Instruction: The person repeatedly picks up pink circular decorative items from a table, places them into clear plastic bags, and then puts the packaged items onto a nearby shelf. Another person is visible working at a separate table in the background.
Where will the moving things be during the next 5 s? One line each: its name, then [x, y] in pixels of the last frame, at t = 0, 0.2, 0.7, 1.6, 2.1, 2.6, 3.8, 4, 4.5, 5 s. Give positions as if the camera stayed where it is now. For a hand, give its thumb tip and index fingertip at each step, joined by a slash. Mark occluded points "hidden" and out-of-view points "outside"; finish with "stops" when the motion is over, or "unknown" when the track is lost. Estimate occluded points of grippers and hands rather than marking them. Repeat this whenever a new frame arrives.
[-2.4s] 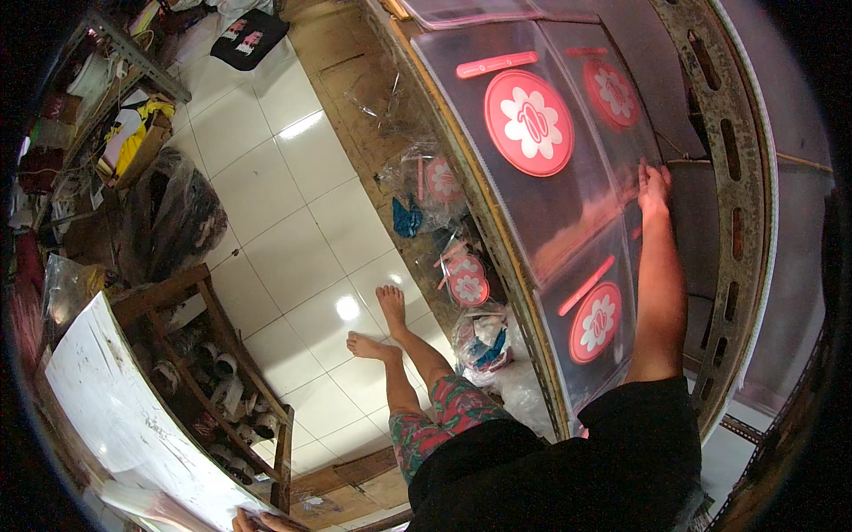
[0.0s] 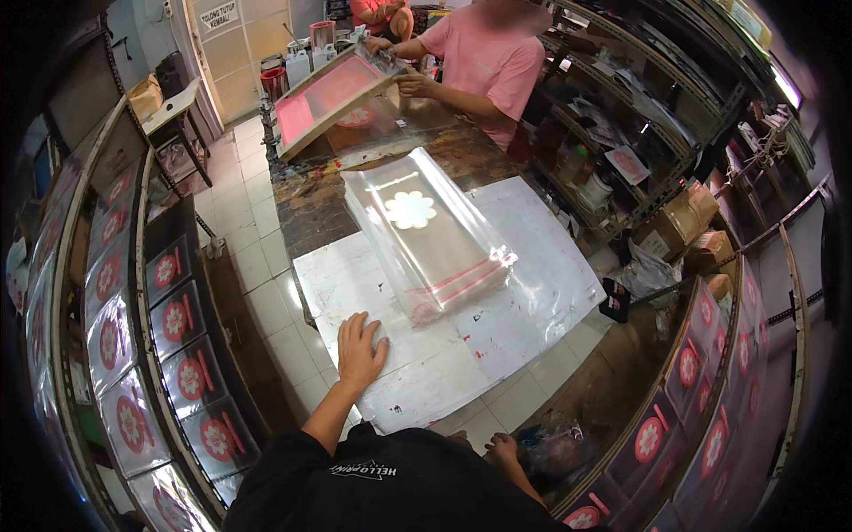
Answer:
clear plastic bag with pink flower print: [357, 117] [357, 117] [357, 117] [420, 190] [562, 349] [602, 419] [633, 439] [626, 442] [632, 439] [634, 439]
left hand: [385, 342]/[377, 324] [384, 337]/[378, 321] [373, 323]/[369, 309] [418, 229]/[416, 227] [530, 393]/[530, 388] [549, 448]/[562, 433] [472, 353]/[473, 336] stops
right hand: [492, 437]/[491, 434] [483, 448]/[483, 445] [490, 444]/[490, 441] [487, 467]/[487, 464] [555, 415]/[557, 394] [591, 451]/[596, 442] [603, 487]/[607, 486] [595, 494]/[600, 495] [601, 490]/[604, 492] [604, 487]/[607, 488]

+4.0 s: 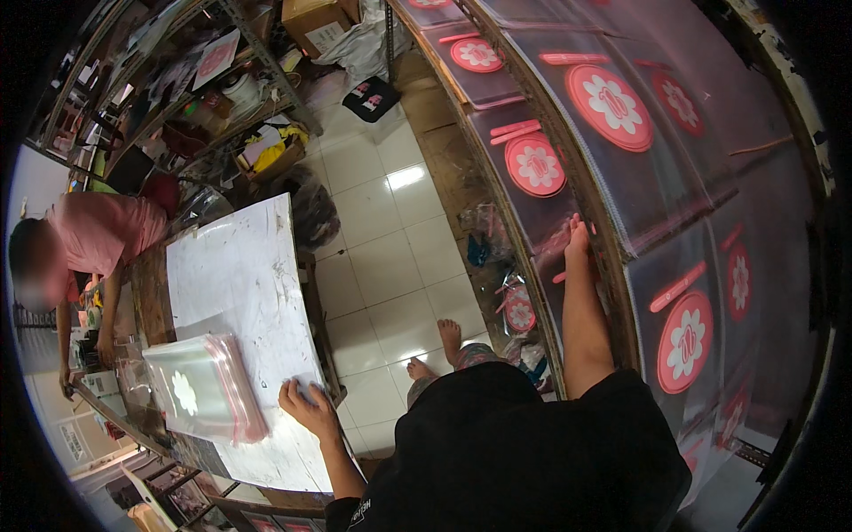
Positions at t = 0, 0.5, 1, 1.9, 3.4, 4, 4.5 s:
clear plastic bag with pink flower print: hidden hidden hidden hidden [167, 373] [210, 368] [312, 376]
left hand: [309, 388]/[293, 382] [308, 389]/[292, 382] [308, 388]/[291, 382] [314, 386]/[297, 380] [200, 390]/[196, 386] [272, 394]/[271, 389] [398, 438]/[394, 430]
right hand: [582, 222]/[587, 214] [578, 220]/[584, 214] [577, 218]/[581, 213] [523, 241]/[522, 228] [449, 380]/[447, 373] [411, 401]/[407, 389] [391, 423]/[383, 403]

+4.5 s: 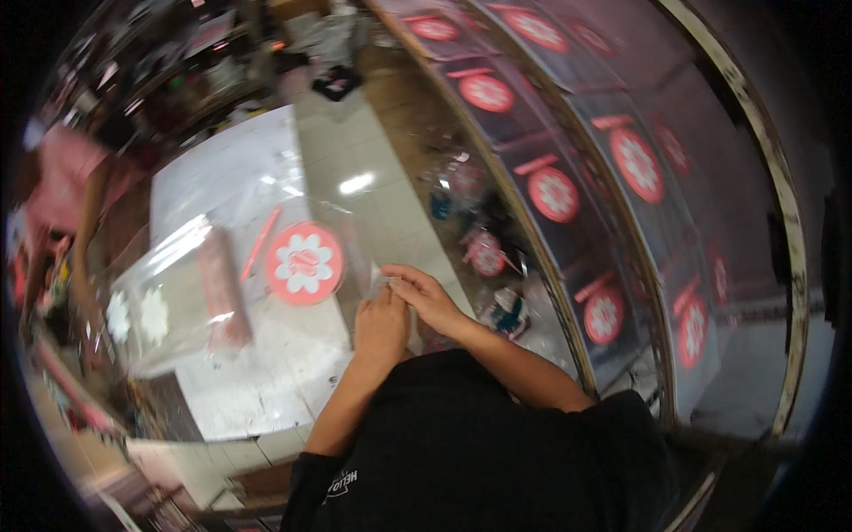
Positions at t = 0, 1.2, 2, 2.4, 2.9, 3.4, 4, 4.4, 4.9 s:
clear plastic bag with pink flower print: [306, 263] [607, 187] [614, 189] [610, 185] hidden hidden hidden hidden hidden
clear plastic bag with pink flower print: hidden hidden hidden hidden hidden [76, 381] [76, 381] [98, 355] [184, 291]
left hand: [405, 307]/[400, 298] [317, 325]/[294, 321] [315, 325]/[287, 320] [305, 342]/[291, 329] [335, 322]/[321, 311] [258, 380]/[258, 372] [191, 390]/[181, 386] [128, 347]/[102, 337] [246, 314]/[242, 309]
right hand: [397, 286]/[386, 270] [639, 231]/[650, 223] [648, 229]/[656, 220] [631, 229]/[632, 225] [507, 225]/[502, 220] [412, 284]/[408, 276] [419, 295]/[417, 287] [428, 305]/[428, 297] [386, 324]/[374, 297]

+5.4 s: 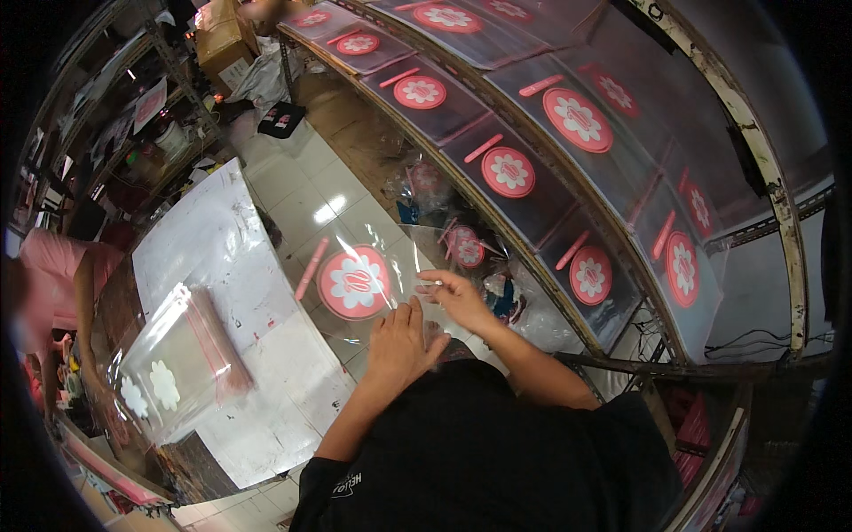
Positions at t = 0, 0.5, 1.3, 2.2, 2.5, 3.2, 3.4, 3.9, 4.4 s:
clear plastic bag with pink flower print: [358, 281] [441, 184] [502, 182] [504, 178] stops
left hand: [435, 334]/[412, 301] [321, 342]/[299, 329] [322, 353]/[297, 340] [321, 353]/[296, 340] [320, 351]/[296, 338] [332, 349]/[303, 338] [303, 379]/[279, 369] [270, 444]/[246, 443] [262, 448]/[243, 446]
right hand: [430, 289]/[418, 274] [492, 183]/[482, 168] [558, 215]/[559, 208] [563, 213]/[568, 206] [546, 225]/[546, 219] [483, 238]/[478, 229] [428, 281]/[424, 278] [422, 351]/[420, 343] [421, 353]/[419, 346]

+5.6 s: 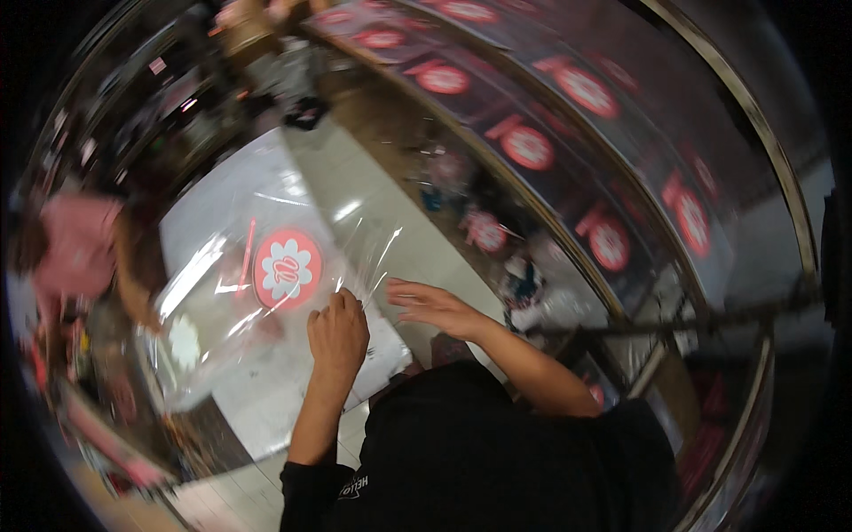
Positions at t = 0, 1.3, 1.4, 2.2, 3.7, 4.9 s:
clear plastic bag with pink flower print: [289, 269] [643, 207] [643, 208] [648, 207] hidden hidden
right hand: [410, 310]/[392, 288] [685, 245]/[685, 240] [685, 244]/[686, 239] [692, 244]/[695, 240] [468, 336]/[467, 333] [464, 347]/[464, 339]

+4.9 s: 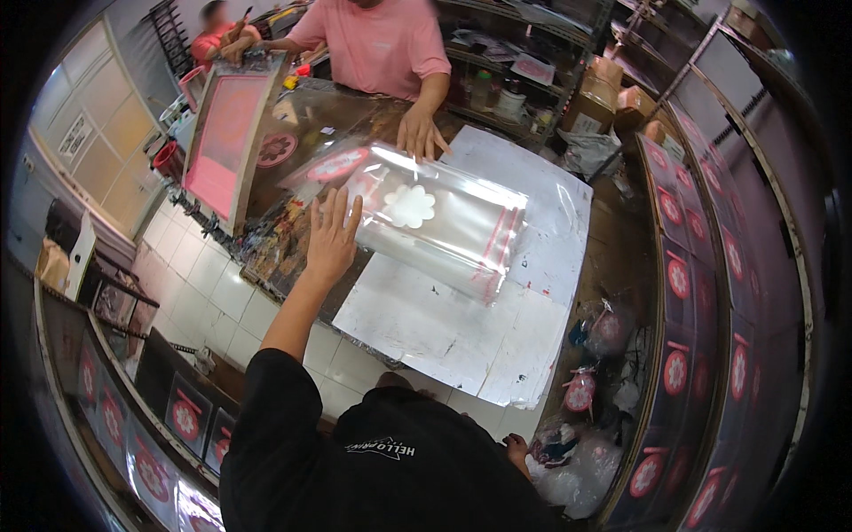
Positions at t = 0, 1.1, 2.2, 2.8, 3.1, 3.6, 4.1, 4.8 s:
clear plastic bag with pink flower print: [337, 165] [547, 359] [641, 475] [639, 475] [640, 476] [642, 475] stops
left hand: [353, 236]/[358, 202] [534, 442]/[561, 428] [519, 386]/[529, 363] [513, 380]/[521, 358] [515, 380]/[521, 357] [516, 381]/[523, 359] [515, 388]/[529, 365] [448, 359]/[456, 349]
right hand: [506, 437]/[510, 432] [571, 412]/[577, 395] [618, 523]/[620, 523] [618, 526]/[622, 528] [618, 526]/[622, 528] [613, 526]/[616, 527] [608, 521]/[614, 521] [600, 418]/[605, 411]

